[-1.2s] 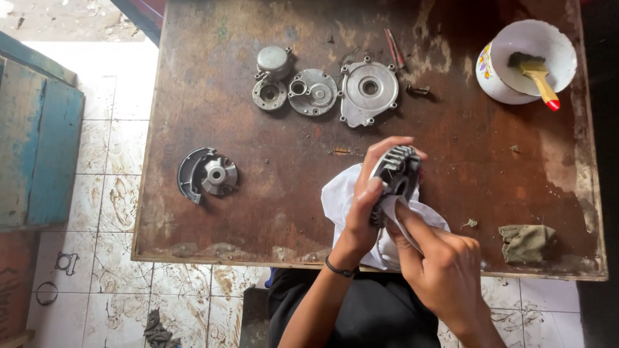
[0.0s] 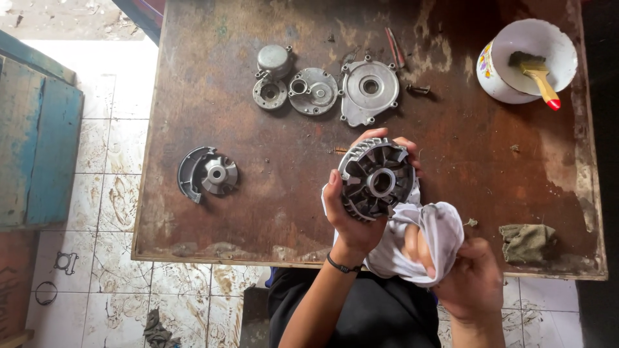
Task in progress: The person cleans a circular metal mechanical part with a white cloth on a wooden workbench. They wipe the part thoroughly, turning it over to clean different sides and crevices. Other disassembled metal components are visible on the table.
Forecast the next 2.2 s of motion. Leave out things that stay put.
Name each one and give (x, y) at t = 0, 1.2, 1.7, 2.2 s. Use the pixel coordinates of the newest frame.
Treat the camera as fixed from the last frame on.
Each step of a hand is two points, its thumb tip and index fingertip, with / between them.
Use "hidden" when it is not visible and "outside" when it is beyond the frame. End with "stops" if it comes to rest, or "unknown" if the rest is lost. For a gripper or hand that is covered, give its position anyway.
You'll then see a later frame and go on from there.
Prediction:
white cloth: (411, 242) (404, 214) (413, 235) (419, 237)
left hand: (331, 172)/(383, 135) (349, 194)/(388, 144) (318, 156)/(380, 133) (323, 149)/(383, 131)
right hand: (466, 241)/(437, 260) (375, 238)/(379, 213) (433, 236)/(429, 225) (438, 234)/(491, 201)

